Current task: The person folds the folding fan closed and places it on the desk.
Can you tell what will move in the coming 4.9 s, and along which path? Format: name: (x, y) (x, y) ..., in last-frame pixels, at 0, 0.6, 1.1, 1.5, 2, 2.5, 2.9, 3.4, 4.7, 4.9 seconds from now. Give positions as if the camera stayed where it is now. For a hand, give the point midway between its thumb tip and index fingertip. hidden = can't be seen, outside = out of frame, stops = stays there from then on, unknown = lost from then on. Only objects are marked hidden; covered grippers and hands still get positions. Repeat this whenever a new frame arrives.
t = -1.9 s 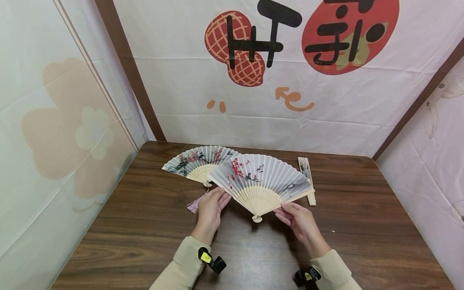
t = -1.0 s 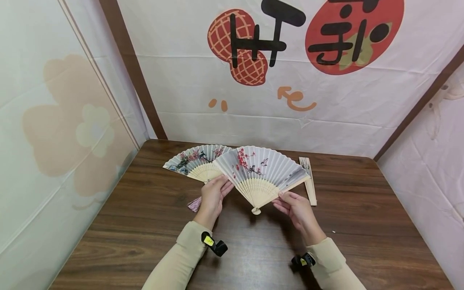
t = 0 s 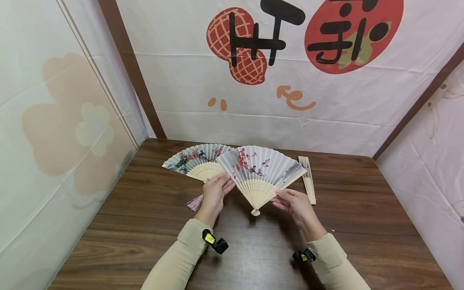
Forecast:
left hand: (219, 174) (221, 174) (221, 174) (222, 175) (224, 174) (226, 174) (225, 173) (227, 174) stops
right hand: (268, 192) (267, 192) (266, 192) (265, 191) (263, 192) (263, 193) (262, 193) (261, 194) stops

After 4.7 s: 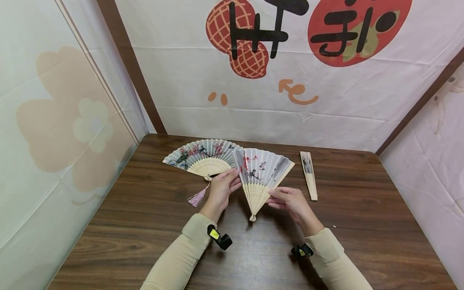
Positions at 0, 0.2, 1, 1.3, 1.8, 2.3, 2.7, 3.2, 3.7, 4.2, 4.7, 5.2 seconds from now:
white folding fan with red blossoms: (258, 180) (258, 180) (258, 181) (258, 181) (258, 181) (258, 182) (258, 183) (258, 185) (258, 187) (257, 188) stops
right hand: (260, 192) (260, 192) (258, 193) (258, 193) (256, 193) (255, 194) (256, 194) (255, 196) (254, 198) (251, 199) stops

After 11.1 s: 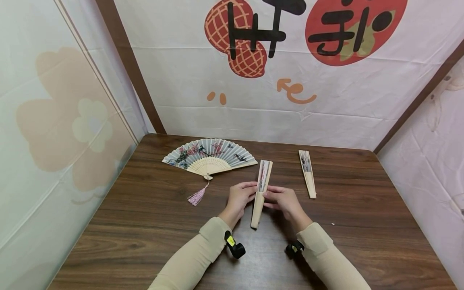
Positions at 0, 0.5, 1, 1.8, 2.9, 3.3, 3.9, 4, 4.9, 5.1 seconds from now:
white folding fan with red blossoms: (262, 189) (266, 183) (269, 173) (270, 169) stops
left hand: (249, 185) (254, 187) (257, 179) (258, 174) (256, 173) (252, 172) (228, 165) (225, 163) (189, 158) (179, 158)
right hand: (255, 189) (261, 182) (263, 173) (263, 171) (264, 173) (266, 173) (247, 171) (242, 171) (223, 171) (222, 171)

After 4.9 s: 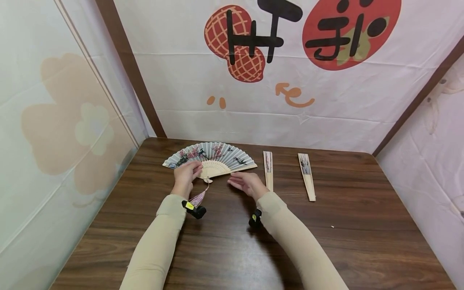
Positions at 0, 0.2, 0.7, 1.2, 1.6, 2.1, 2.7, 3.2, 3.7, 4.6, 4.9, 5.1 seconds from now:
left hand: (189, 161) (180, 161) (158, 161) (151, 161) (151, 161) (151, 161) (149, 161) (149, 162) (149, 162) (152, 161) (155, 162) (156, 162)

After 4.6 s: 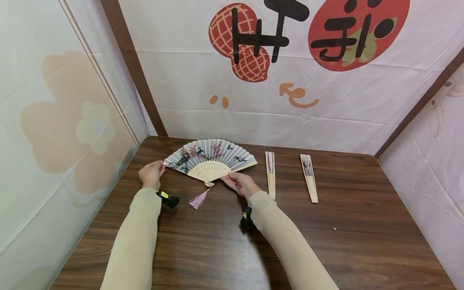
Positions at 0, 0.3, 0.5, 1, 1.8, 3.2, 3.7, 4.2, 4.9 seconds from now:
floral folding fan with pink tassel: (210, 159) (210, 159) (210, 159) (211, 159) (218, 157) (226, 158) (228, 158) stops
left hand: (153, 161) (156, 161) (157, 161) (159, 160) (164, 155) (175, 150) (177, 149) (179, 149) (181, 148)
right hand: (218, 173) (218, 173) (218, 174) (219, 173) (226, 172) (234, 173) stops

